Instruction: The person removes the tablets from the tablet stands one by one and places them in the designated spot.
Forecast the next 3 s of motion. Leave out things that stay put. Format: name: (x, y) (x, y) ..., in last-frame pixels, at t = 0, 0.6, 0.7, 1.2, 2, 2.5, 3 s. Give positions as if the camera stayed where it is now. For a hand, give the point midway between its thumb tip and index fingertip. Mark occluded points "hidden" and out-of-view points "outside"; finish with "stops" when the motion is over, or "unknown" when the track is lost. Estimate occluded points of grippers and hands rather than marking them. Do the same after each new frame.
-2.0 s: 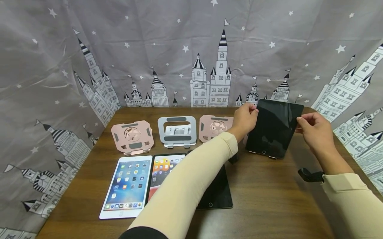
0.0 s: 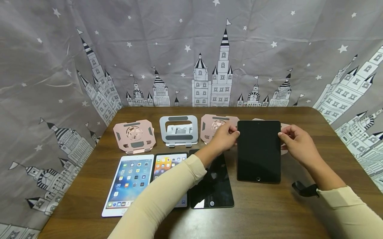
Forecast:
black tablet: (259, 151) (253, 162) (253, 163) (253, 170) (251, 178) (251, 181) (250, 182)
left hand: (239, 133) (234, 142) (233, 144) (231, 151) (228, 159) stops
right hand: (281, 134) (275, 145) (274, 146) (271, 151) (267, 159) (266, 163) (266, 164)

